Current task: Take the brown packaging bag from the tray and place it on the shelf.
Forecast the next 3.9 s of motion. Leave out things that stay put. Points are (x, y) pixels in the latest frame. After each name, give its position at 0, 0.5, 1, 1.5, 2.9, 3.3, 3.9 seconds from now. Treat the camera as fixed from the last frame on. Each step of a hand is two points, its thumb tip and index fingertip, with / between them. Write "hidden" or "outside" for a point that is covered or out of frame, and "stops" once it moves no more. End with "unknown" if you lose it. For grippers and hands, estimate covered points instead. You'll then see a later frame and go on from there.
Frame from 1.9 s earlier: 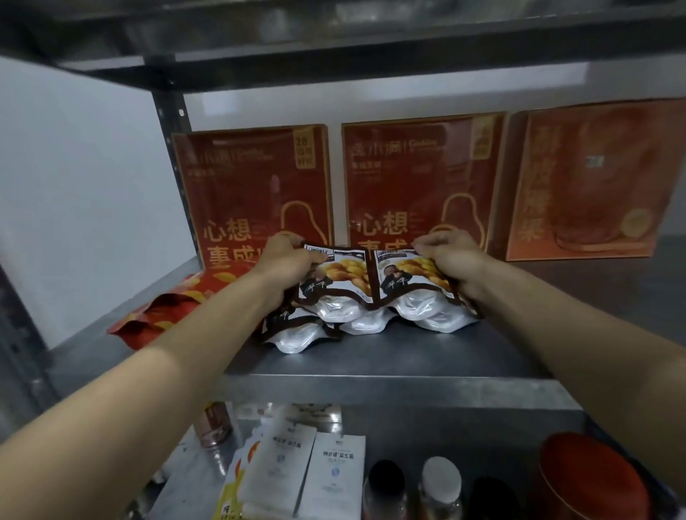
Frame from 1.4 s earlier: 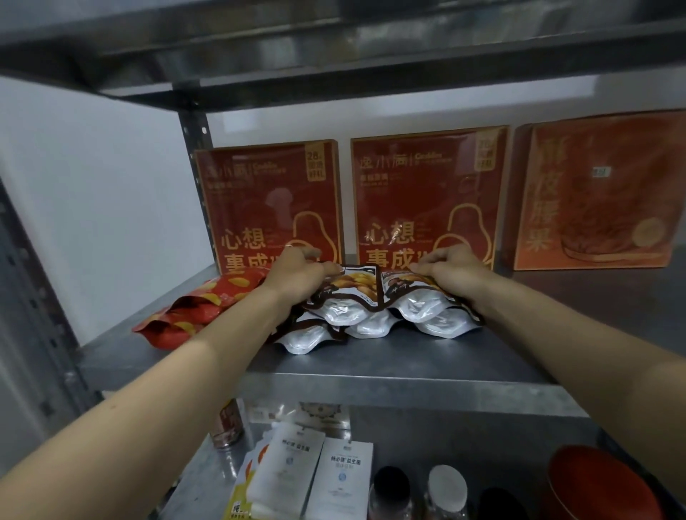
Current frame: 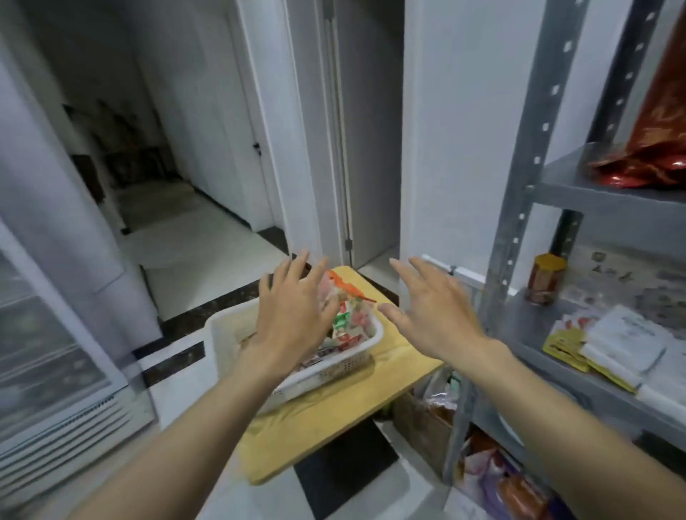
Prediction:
brown chestnut pouch: hidden (282, 330) (282, 330) (283, 333) (256, 291) (283, 285) (482, 319)
brown chestnut pouch: hidden (305, 343) (310, 347) (307, 311) (302, 285) (338, 285) (610, 387)
left hand: (335, 291)/(325, 255) (283, 342)/(275, 313) (267, 326)/(264, 307) (282, 332)/(276, 321) (253, 294)/(248, 272) (280, 292)/(278, 260) (470, 314)/(480, 261)
right hand: (378, 296)/(393, 254) (312, 343)/(308, 326) (315, 338)/(317, 338) (309, 296)/(307, 296) (305, 259)/(300, 255) (346, 247)/(339, 244) (644, 297)/(627, 285)

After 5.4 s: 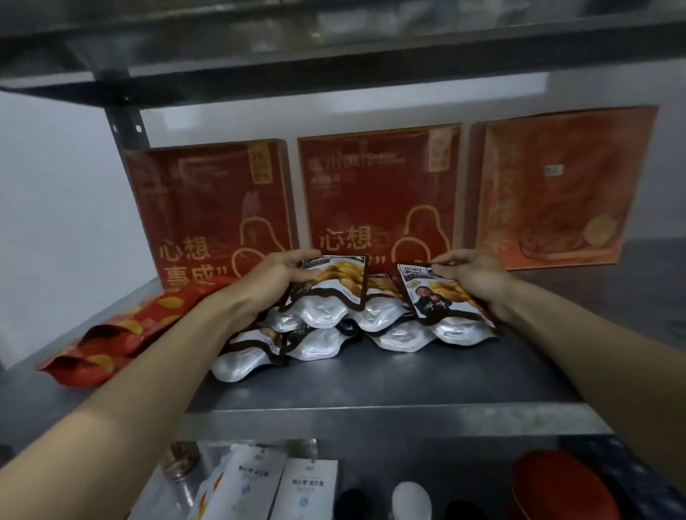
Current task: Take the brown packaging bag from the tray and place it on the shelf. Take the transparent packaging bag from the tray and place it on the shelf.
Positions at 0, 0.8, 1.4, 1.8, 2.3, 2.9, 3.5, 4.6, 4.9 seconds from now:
brown chestnut pouch: (331, 288) (330, 290) (317, 301) stops
brown chestnut pouch: (444, 302) (454, 315) (462, 322) (470, 329) stops
left hand: (315, 276)/(325, 257) (331, 261)/(324, 251) (293, 292)/(263, 242) outside unknown
right hand: (431, 270)/(429, 267) (432, 273)/(433, 268) (327, 311)/(325, 236) (11, 514)/(48, 363) unknown

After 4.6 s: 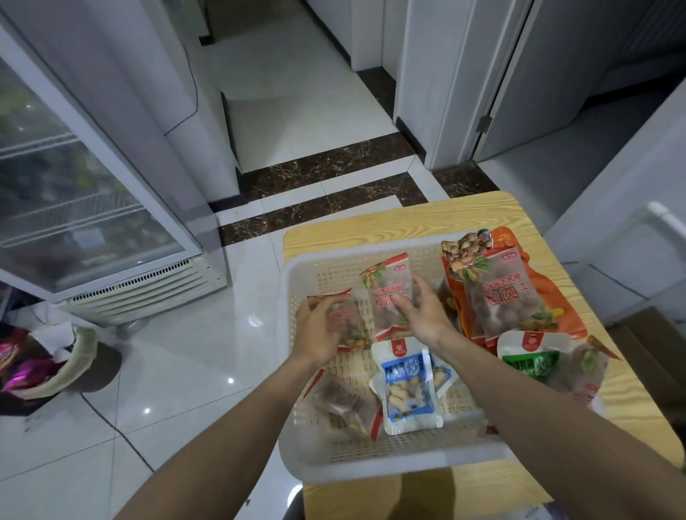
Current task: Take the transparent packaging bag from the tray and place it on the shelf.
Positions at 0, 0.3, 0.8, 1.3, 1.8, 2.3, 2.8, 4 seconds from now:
transparent dried longan bag: (341, 319) (351, 327) (339, 307) (326, 327) outside hidden hidden hidden
transparent dried longan bag: (390, 295) (396, 291) (384, 283) (408, 322) outside hidden hidden hidden
left hand: (347, 329)/(351, 298) (366, 339)/(354, 309) (343, 322)/(344, 295) (322, 361)/(315, 319) outside unknown
right hand: (392, 295)/(400, 273) (398, 288)/(408, 273) (388, 277)/(397, 261) (412, 319)/(424, 280) outside unknown

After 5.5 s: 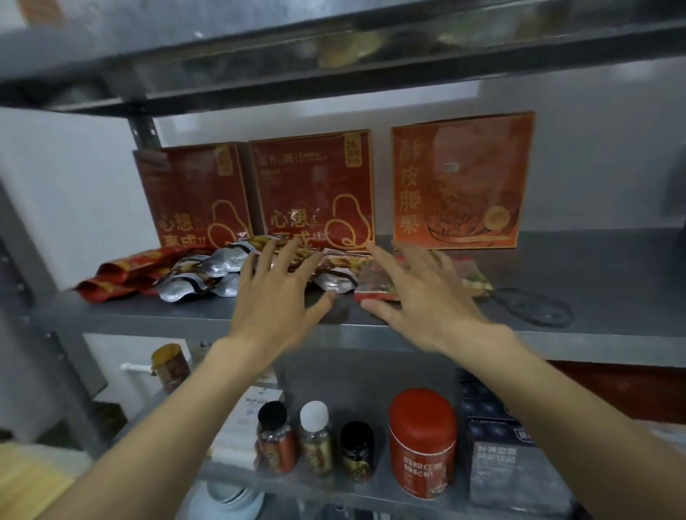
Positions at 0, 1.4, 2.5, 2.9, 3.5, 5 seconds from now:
transparent dried longan bag: outside outside outside outside outside (421, 253)
transparent dried longan bag: hidden hidden outside outside outside (529, 278)
left hand: (333, 287)/(317, 252) outside outside outside outside (437, 257)/(430, 227)
right hand: (361, 293)/(368, 237) outside outside outside outside (530, 267)/(534, 246)

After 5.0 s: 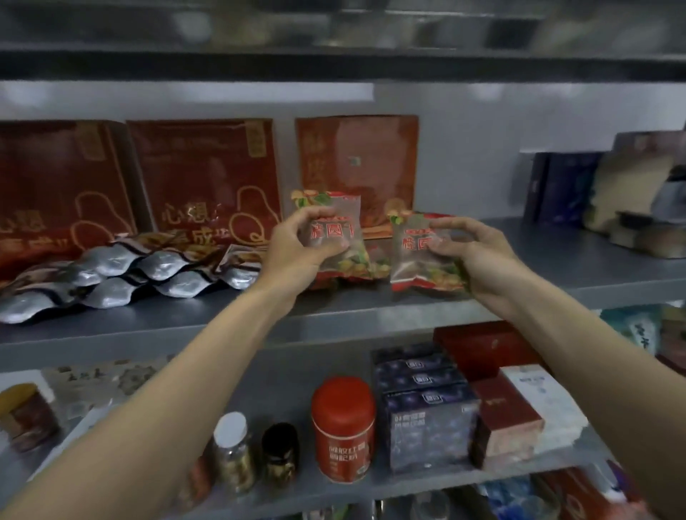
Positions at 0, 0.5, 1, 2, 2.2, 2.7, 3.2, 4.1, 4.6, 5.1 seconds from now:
transparent dried longan bag: (333, 235) (347, 245) (349, 246) (335, 263) hidden hidden hidden hidden hidden hidden
transparent dried longan bag: (427, 252) (410, 247) (412, 251) (417, 271) hidden hidden hidden hidden hidden hidden
left hand: (348, 241)/(339, 213) (345, 235)/(333, 224) (335, 230)/(325, 226) outside outside unknown
right hand: (427, 245)/(428, 226) (413, 241)/(408, 235) (413, 240)/(410, 236) (43, 397)/(74, 293) outside unknown

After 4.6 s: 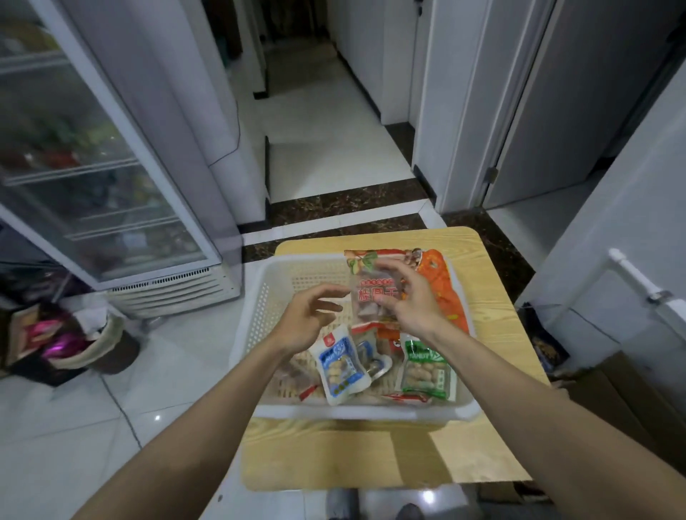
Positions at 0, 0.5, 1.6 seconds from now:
transparent dried longan bag: (375, 287) (349, 318) (441, 393)
transparent dried longan bag: (294, 381) (281, 384) (302, 426)
left hand: (328, 317)/(347, 293) (294, 384)/(314, 361) (363, 366)/(376, 351)
right hand: (378, 298)/(371, 262) (353, 328)/(346, 291) (447, 394)/(461, 358)

